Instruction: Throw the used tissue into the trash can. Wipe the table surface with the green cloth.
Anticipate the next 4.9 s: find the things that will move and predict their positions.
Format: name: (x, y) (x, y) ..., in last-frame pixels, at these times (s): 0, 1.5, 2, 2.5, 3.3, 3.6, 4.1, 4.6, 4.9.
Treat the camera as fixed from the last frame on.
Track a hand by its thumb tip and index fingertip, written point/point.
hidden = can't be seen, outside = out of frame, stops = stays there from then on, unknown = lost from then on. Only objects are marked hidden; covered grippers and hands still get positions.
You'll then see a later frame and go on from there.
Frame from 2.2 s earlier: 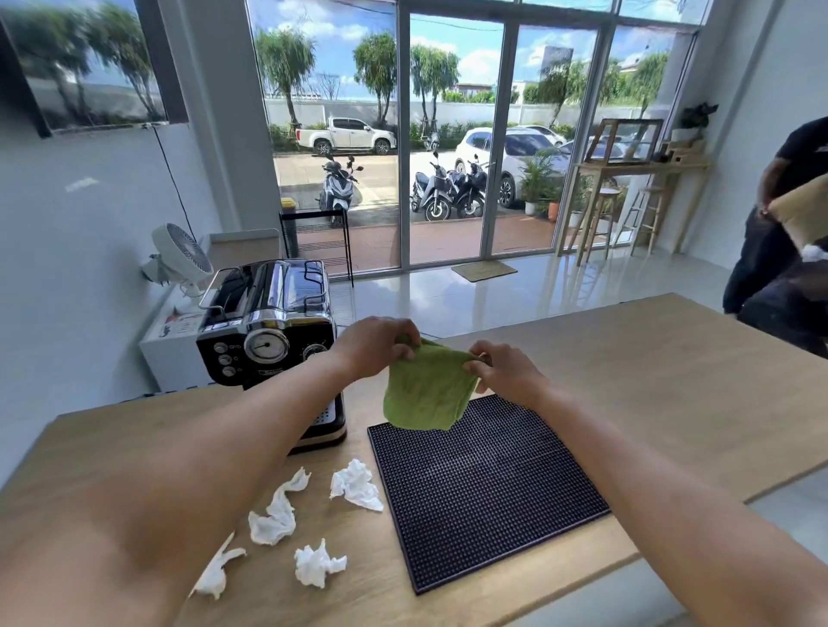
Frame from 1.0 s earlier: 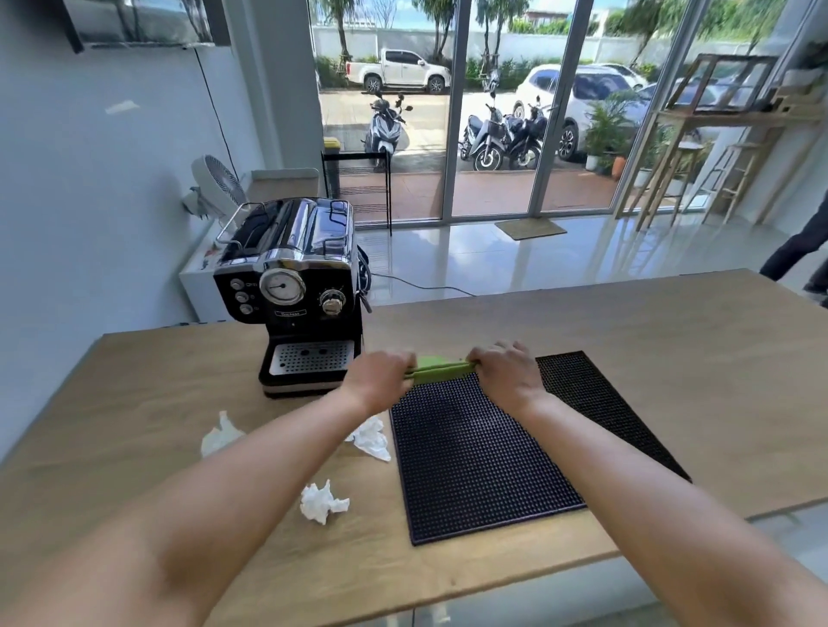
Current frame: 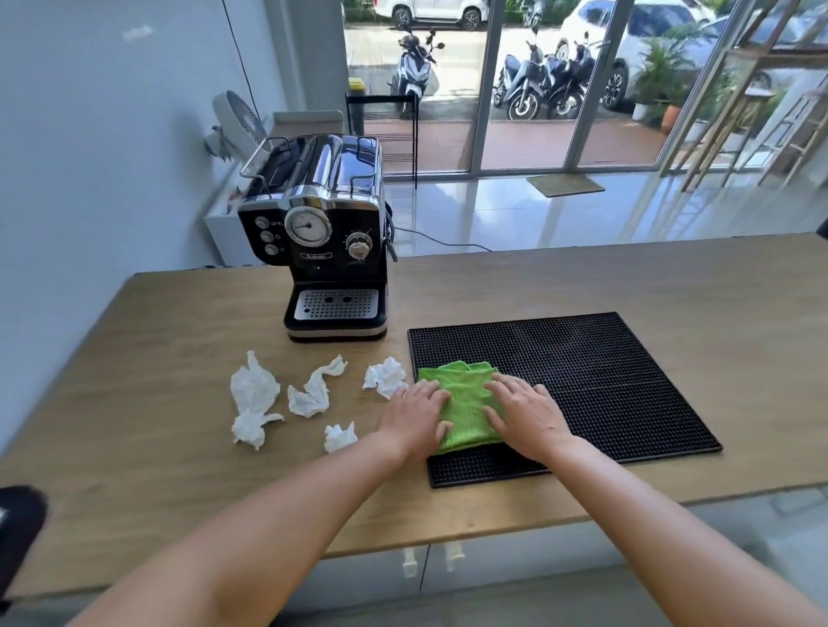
green cloth: (463, 403) (474, 391) stops
large crumpled white tissue: (254, 398) (199, 425) outside outside outside hidden hidden hidden hidden
bunch of crumpled white tissues: (344, 398) (272, 408) (14, 560) outside outside hidden hidden hidden hidden
left hand: (450, 420)/(448, 386) (263, 428)/(249, 395) (86, 531)/(69, 556) outside outside outside outside (133, 475)/(153, 465) (326, 416)/(329, 416)
right hand: (484, 408)/(487, 386) (312, 402)/(304, 407) (138, 495)/(125, 496) outside outside outside outside (222, 443)/(212, 443) (385, 386)/(369, 385)

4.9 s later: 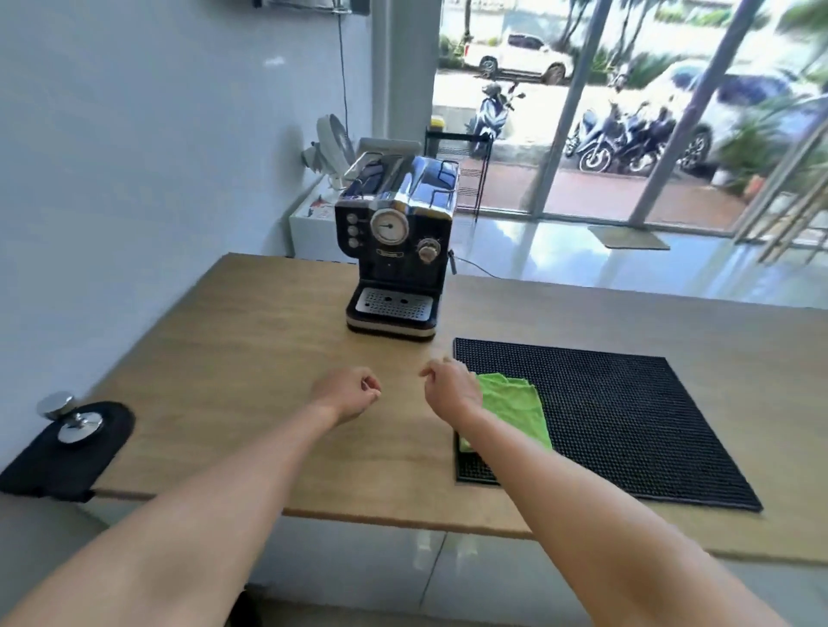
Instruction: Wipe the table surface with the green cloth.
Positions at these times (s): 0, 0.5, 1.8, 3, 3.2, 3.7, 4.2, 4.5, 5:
green cloth: (511, 410) (506, 413) (498, 436) (492, 437) (499, 420) (533, 365) (509, 332) (454, 313) (403, 431)
left hand: (378, 392)/(380, 393) (498, 446)/(490, 429) (512, 396)/(514, 387) (525, 384)/(523, 377) (528, 363)/(523, 357) (516, 313)/(536, 314) (494, 260)/(486, 272) (442, 230)/(435, 237) (363, 391)/(359, 390)
right hand: (434, 378)/(419, 375) (545, 432)/(549, 443) (519, 407)/(527, 413) (519, 427)/(546, 425) (540, 412)/(554, 419) (578, 330)/(562, 324) (547, 294)/(563, 297) (511, 263)/(509, 264) (432, 412)/(431, 411)

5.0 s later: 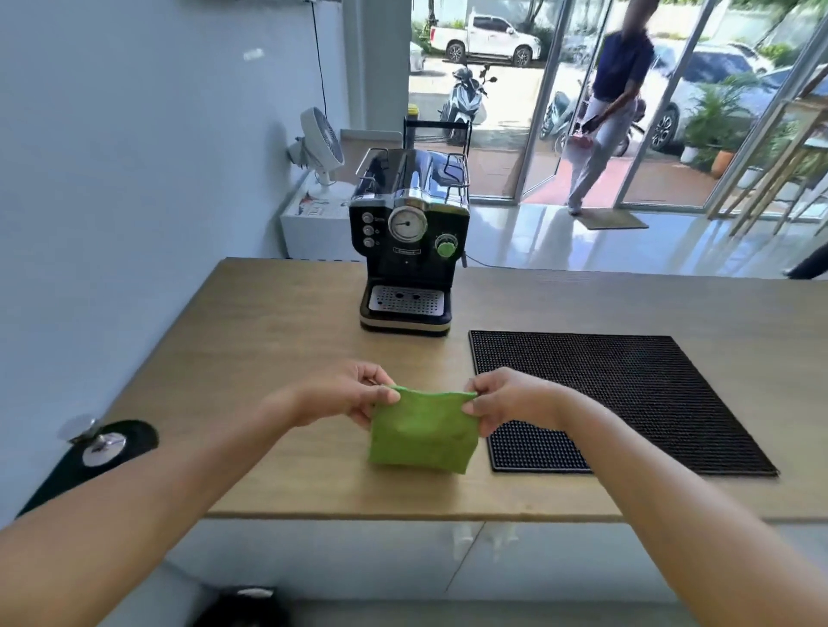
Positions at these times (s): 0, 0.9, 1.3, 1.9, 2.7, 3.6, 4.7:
green cloth: (423, 430) (411, 450) (366, 368) (337, 372) (285, 420) (245, 288) (287, 347)
left hand: (397, 398)/(392, 397) (304, 394)/(284, 373) (261, 402)/(241, 381) (251, 404)/(241, 380) (210, 376)/(189, 359) (191, 364)/(170, 349) (192, 377)/(181, 358)
right hand: (465, 412)/(464, 411) (391, 466)/(393, 420) (345, 375)/(358, 350) (319, 377)/(331, 351) (280, 434)/(266, 406) (230, 295)/(239, 279) (266, 359)/(280, 336)

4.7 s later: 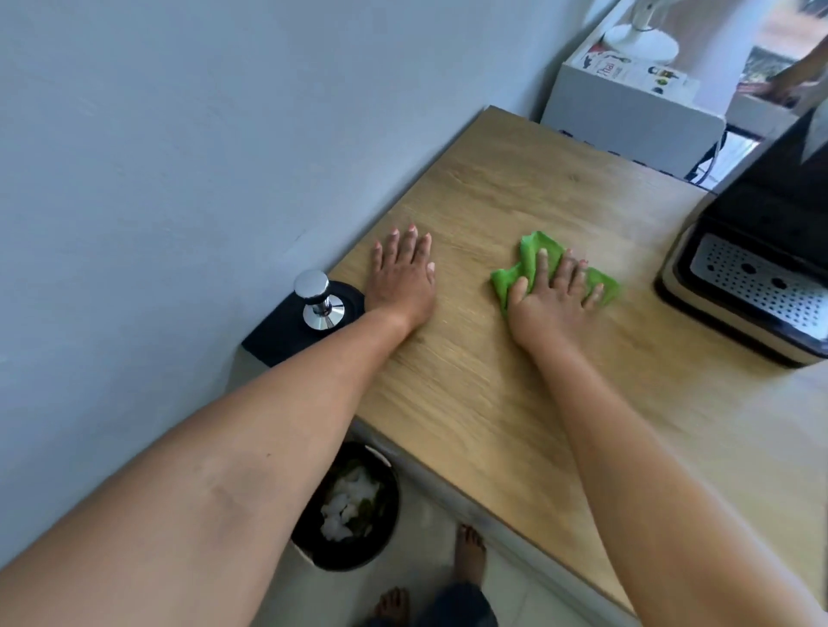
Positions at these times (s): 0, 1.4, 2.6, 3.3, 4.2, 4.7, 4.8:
green cloth: (550, 275) (676, 555) (729, 459) (624, 527) outside outside outside
left hand: (429, 263)/(422, 231) (579, 350)/(574, 311) (556, 369)/(549, 324) (542, 398)/(535, 351) outside/(735, 601) outside outside
right hand: (520, 281)/(543, 254) (651, 565)/(669, 503) (696, 462)/(723, 411) (569, 613)/(624, 487) outside outside outside

